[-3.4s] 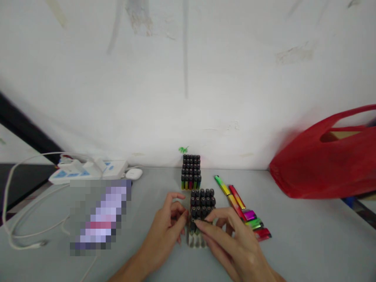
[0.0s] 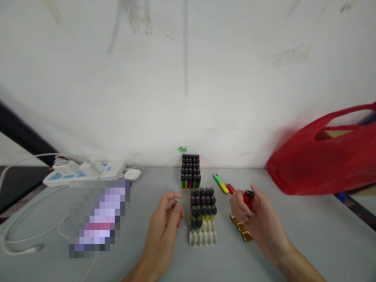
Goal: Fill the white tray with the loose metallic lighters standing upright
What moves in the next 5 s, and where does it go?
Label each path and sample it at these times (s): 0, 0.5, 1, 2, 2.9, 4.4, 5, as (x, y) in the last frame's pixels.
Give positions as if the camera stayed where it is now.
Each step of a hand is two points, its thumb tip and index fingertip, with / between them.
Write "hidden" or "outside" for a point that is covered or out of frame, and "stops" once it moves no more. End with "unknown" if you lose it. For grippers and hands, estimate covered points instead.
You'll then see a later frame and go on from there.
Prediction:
red and gold metallic lighter: (247, 200) (259, 195) (236, 214) (231, 218) (230, 217) (229, 216) (229, 219)
left hand: (182, 202)/(181, 199) (182, 203)/(180, 199) (185, 205)/(182, 199) (187, 205)/(184, 200) (189, 205)/(186, 201) stops
right hand: (250, 182)/(250, 213) (262, 178)/(259, 208) (230, 195)/(238, 226) (222, 203)/(232, 230) (223, 202)/(233, 230) (225, 196)/(225, 227) (220, 205)/(229, 230)

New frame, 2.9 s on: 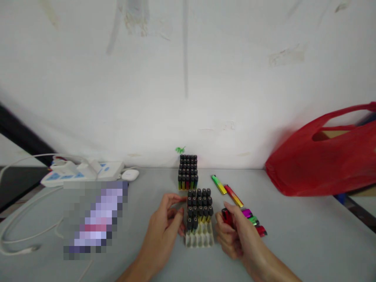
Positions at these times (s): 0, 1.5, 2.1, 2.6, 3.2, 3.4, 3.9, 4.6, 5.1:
red and gold metallic lighter: (227, 219) (226, 217) (226, 220) (229, 207) (207, 229) (205, 232) (203, 229) (201, 224) (201, 224)
right hand: (220, 203)/(229, 231) (222, 197)/(222, 228) (217, 206)/(226, 231) (229, 199)/(219, 205) (205, 237)/(203, 226) (206, 241)/(199, 231) (200, 238)/(198, 228) (233, 192)/(231, 192) (237, 195)/(231, 190)

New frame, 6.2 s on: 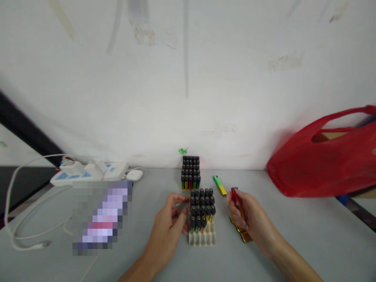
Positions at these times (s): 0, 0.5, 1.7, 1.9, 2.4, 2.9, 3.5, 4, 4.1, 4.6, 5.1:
red and gold metallic lighter: (237, 203) (239, 204) (234, 203) (233, 202) (234, 203) (234, 205) (237, 207) (238, 208) (237, 208) stops
right hand: (232, 190)/(227, 202) (233, 189)/(227, 204) (231, 188)/(225, 206) (233, 189)/(227, 207) (232, 189)/(227, 208) (231, 190)/(230, 213) (231, 195)/(240, 217) (232, 193)/(240, 218) (231, 193)/(239, 219) (228, 200)/(236, 222) (230, 193)/(232, 218)

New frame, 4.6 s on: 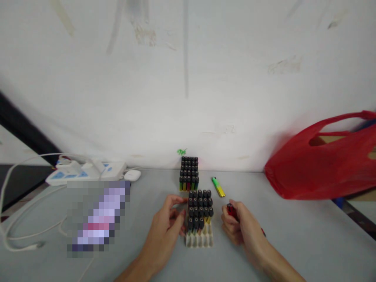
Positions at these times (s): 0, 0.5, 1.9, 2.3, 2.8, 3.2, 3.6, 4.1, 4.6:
red and gold metallic lighter: (232, 212) (232, 211) (210, 227) (208, 224) stops
red and gold metallic lighter: (243, 241) (243, 241) (243, 241) (243, 241) (243, 241) (243, 241) (233, 241) (223, 205) (225, 201)
right hand: (225, 201)/(234, 224) (228, 195)/(229, 219) (205, 234)/(205, 223) (206, 230)/(205, 219) (208, 231)/(207, 216) (249, 249)/(241, 233) (234, 248)/(231, 240) (228, 195)/(232, 203) (229, 199)/(221, 194)

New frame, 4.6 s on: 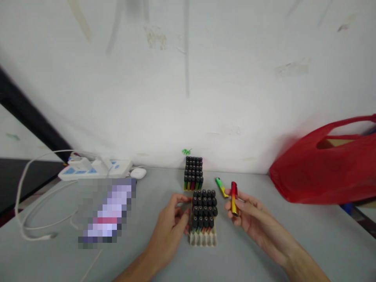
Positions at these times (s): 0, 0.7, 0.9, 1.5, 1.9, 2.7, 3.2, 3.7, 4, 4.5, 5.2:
red and gold metallic lighter: (234, 198) (240, 209) (242, 208) (251, 207) (240, 192) (240, 205) (238, 207) (236, 206) (236, 206) (235, 207) (241, 208)
purple and gold metallic lighter: hidden hidden hidden (241, 204) (234, 187) (233, 198) stops
green and gold metallic lighter: hidden hidden hidden (242, 215) (229, 189) (230, 203) (228, 202) stops
bright green and yellow lighter: (222, 187) (222, 187) (222, 187) (222, 187) (222, 187) (221, 199) (222, 208) (220, 205) stops
left hand: (193, 207)/(190, 205) (193, 207)/(191, 204) (193, 207)/(190, 205) (194, 207)/(191, 205) (193, 207)/(190, 204) (193, 208)/(190, 205) (193, 208)/(190, 204) (193, 207)/(191, 204) (194, 207)/(191, 204) (194, 207)/(190, 204) (186, 223)/(189, 199)
right hand: (233, 200)/(225, 195) (239, 191)/(245, 223) (232, 194)/(239, 217) (239, 208)/(251, 214) (232, 188)/(241, 193) (226, 203)/(240, 208) (226, 203)/(239, 210) (224, 202)/(238, 211) (225, 201)/(238, 209) (224, 202)/(236, 211) (239, 190)/(241, 220)

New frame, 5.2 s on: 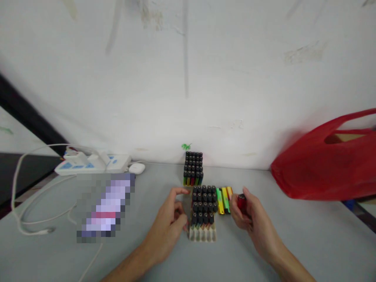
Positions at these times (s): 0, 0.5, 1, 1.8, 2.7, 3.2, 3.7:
red and gold metallic lighter: (241, 204) (235, 207) (232, 211) (227, 218) (227, 218) (227, 217) (224, 207)
right hand: (240, 186)/(241, 216) (232, 190)/(236, 219) (229, 194)/(237, 225) (220, 205)/(228, 230) (220, 205)/(229, 231) (222, 202)/(228, 231) (228, 207)/(220, 210)

